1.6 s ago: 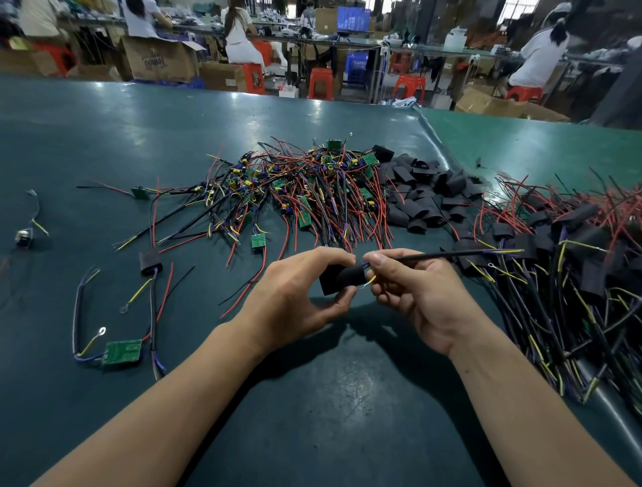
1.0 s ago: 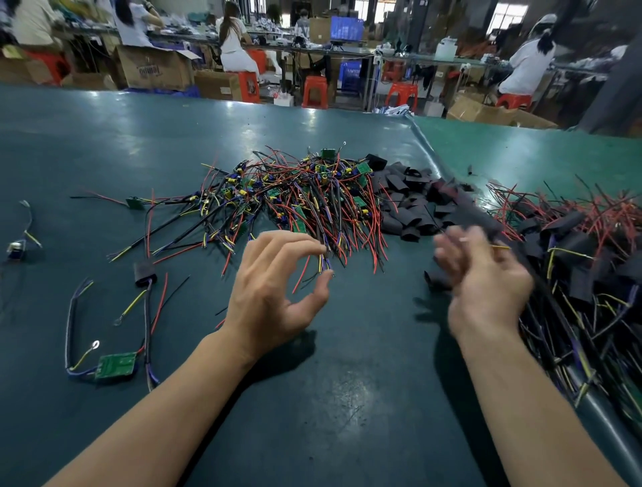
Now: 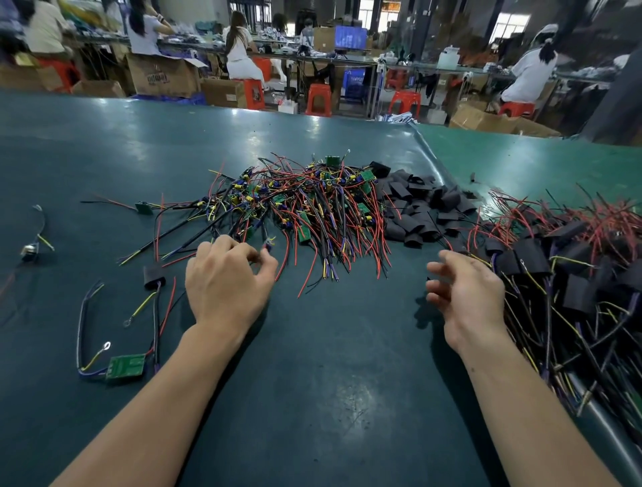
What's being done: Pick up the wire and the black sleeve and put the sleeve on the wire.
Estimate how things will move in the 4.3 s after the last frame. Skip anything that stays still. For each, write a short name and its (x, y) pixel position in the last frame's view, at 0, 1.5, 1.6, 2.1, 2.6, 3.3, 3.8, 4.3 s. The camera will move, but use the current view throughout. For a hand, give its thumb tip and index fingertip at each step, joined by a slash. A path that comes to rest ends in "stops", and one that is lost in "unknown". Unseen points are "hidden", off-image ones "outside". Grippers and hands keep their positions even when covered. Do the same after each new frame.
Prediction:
wire harness with circuit board: (267, 246) (483, 248) (477, 249) (495, 258) (515, 250) (473, 250) (463, 260) (462, 258)
bunch of black sleeves: hidden (426, 223) (426, 223) (448, 223) (435, 263) (401, 273) stops
left hand: (261, 249)/(253, 261) (393, 241)/(401, 230) (396, 239)/(403, 225) (453, 231)/(446, 212) (421, 261)/(421, 247) (369, 292)/(370, 272) (334, 281)/(335, 248) (338, 286)/(336, 240)
right hand: (442, 255)/(440, 256) (470, 253)/(479, 236) (466, 270)/(471, 239) (490, 265)/(496, 251) (509, 256)/(511, 239) (468, 254)/(468, 230) (431, 247)/(436, 238) (433, 249)/(443, 241)

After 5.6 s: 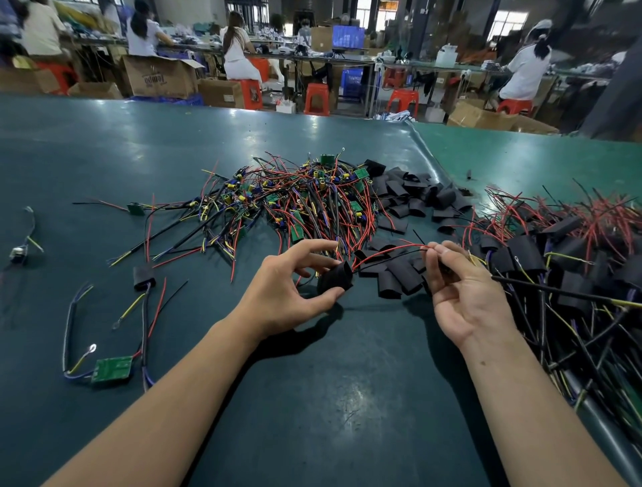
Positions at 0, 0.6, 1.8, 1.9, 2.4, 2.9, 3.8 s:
wire harness with circuit board: (453, 260) (396, 257) (400, 259) (401, 258) (406, 269) (570, 285) (570, 285)
black sleeve: (335, 278) (333, 265) (357, 265) (360, 265) (367, 264) (559, 256) (559, 256)
left hand: (339, 292)/(336, 243) (339, 279)/(339, 248) (359, 274)/(360, 249) (362, 272)/(363, 247) (366, 273)/(370, 242) (353, 287)/(344, 265) (325, 257)/(308, 264)
right hand: (432, 250)/(444, 246) (385, 258)/(378, 243) (384, 261)/(388, 258) (385, 260)/(384, 263) (367, 261)/(360, 266) (494, 247)/(489, 240) (367, 276)/(359, 277)

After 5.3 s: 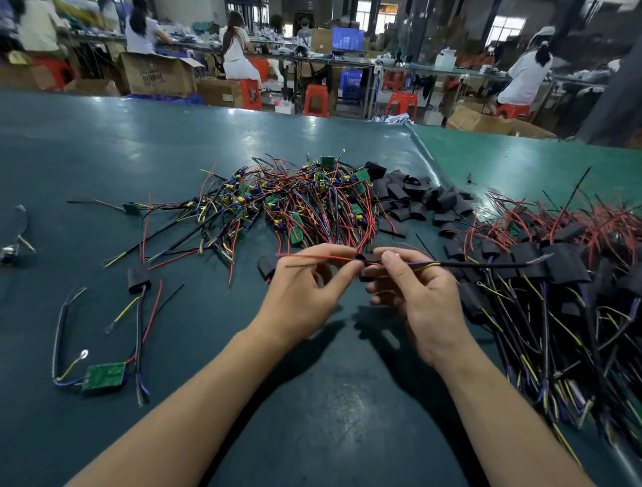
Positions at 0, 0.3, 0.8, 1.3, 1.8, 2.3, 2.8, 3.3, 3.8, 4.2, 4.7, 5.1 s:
wire harness with circuit board: (386, 261) (430, 255) (461, 256) (461, 256) (463, 256) (463, 263) (464, 266) (464, 267) (425, 260) (388, 271) stops
black sleeve: (268, 266) (278, 268) (306, 276) (316, 254) (330, 261) (338, 269) (344, 277) (344, 282) (342, 273) (356, 280) (347, 267) (354, 270)
left hand: (353, 264)/(356, 256) (287, 260)/(266, 254) (309, 276)/(315, 271) (323, 261)/(317, 234) (332, 272)/(328, 235) (335, 283)/(337, 242) (340, 287)/(345, 246) (339, 291)/(348, 248) (341, 282)/(341, 241) (351, 287)/(359, 255) (347, 278)/(351, 253) (350, 282)/(353, 253)
right hand: (385, 254)/(375, 252) (417, 247)/(413, 240) (451, 242)/(445, 238) (430, 242)/(436, 235) (431, 243)/(439, 235) (430, 250)/(438, 248) (430, 252)/(438, 254) (431, 251)/(440, 254) (395, 253)/(394, 247) (379, 261)/(368, 256) (378, 271)/(376, 265) (374, 270)/(379, 270)

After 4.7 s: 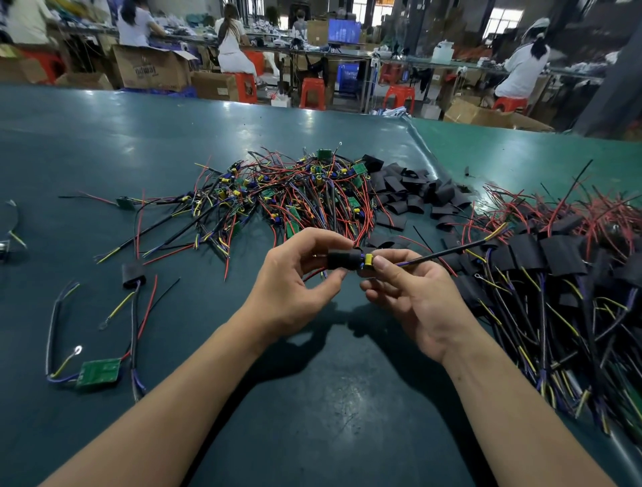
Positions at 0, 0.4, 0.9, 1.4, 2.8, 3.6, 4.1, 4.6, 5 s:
wire harness with circuit board: hidden hidden hidden hidden (302, 251) (312, 251) (318, 253) (391, 260) (459, 243)
left hand: (344, 270)/(348, 245) (347, 274)/(350, 245) (356, 272)/(351, 236) (353, 278)/(358, 243) (308, 259)/(305, 248) (336, 272)/(323, 253) (327, 288)/(331, 266) (350, 298)/(359, 287) (358, 302)/(356, 295)
right hand: (375, 263)/(373, 257) (371, 262)/(376, 262) (390, 245)/(361, 257) (356, 269)/(348, 277) (372, 275)/(372, 269) (362, 279)/(354, 265) (365, 275)/(362, 251) (372, 253)/(369, 236) (426, 232)/(434, 229)

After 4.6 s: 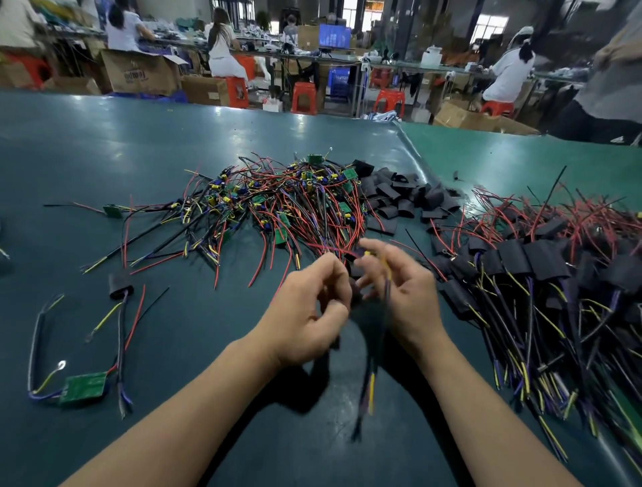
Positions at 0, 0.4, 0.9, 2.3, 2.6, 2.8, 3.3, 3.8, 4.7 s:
wire harness with circuit board: (381, 266) (447, 248) (435, 257) (438, 256) (439, 258) (441, 258) (444, 258) (396, 264) (378, 265)
black sleeve: hidden (329, 304) (315, 295) (311, 269) (313, 271) (319, 276) (324, 276) (331, 277) (341, 275)
left hand: (340, 305)/(349, 294) (348, 308)/(347, 301) (334, 297)/(326, 284) (317, 280)/(317, 247) (318, 281)/(320, 247) (319, 287)/(328, 253) (322, 287)/(334, 260) (333, 291)/(344, 261) (344, 286)/(351, 258)
right hand: (362, 259)/(359, 242) (415, 237)/(423, 234) (394, 253)/(402, 250) (393, 257)/(405, 249) (395, 263)/(406, 253) (399, 260)/(411, 252) (403, 261)/(415, 253) (368, 266)/(363, 256) (359, 259)/(367, 266)

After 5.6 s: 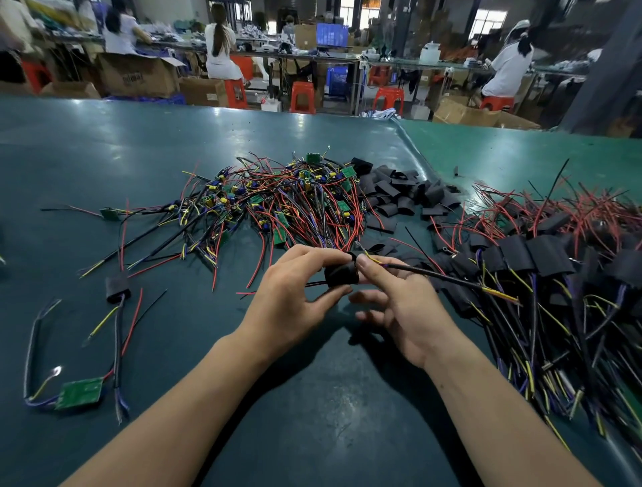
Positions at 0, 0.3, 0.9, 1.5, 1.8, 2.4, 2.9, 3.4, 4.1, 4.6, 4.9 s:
wire harness with circuit board: (373, 264) (415, 249) hidden hidden hidden hidden hidden hidden hidden hidden hidden
black sleeve: (342, 274) (380, 248) hidden hidden hidden hidden hidden hidden hidden hidden hidden
wire harness with circuit board: hidden hidden (279, 237) (274, 238) (274, 238) (271, 247) (350, 269) (404, 241) (382, 256) (450, 250) (407, 262)
wire harness with circuit board: hidden hidden hidden hidden hidden hidden (302, 264) (314, 255) (298, 280) (285, 299) hidden
left hand: (347, 287)/(347, 255) (343, 268)/(332, 240) (324, 273)/(315, 253) (274, 269)/(274, 259) (278, 262)/(276, 261) (267, 276)/(272, 257) (354, 305)/(369, 302) (353, 296)/(344, 288) (318, 296)/(331, 278) (288, 311)/(325, 300) (315, 273)/(316, 274)
right hand: (355, 259)/(350, 266) (385, 241)/(378, 248) (414, 249)/(419, 239) (376, 264)/(371, 258) (375, 264)/(373, 251) (371, 265)/(373, 244) (341, 284)/(337, 253) (391, 243)/(381, 229) (370, 262)/(361, 248) (423, 234)/(427, 255) (385, 259)/(396, 278)

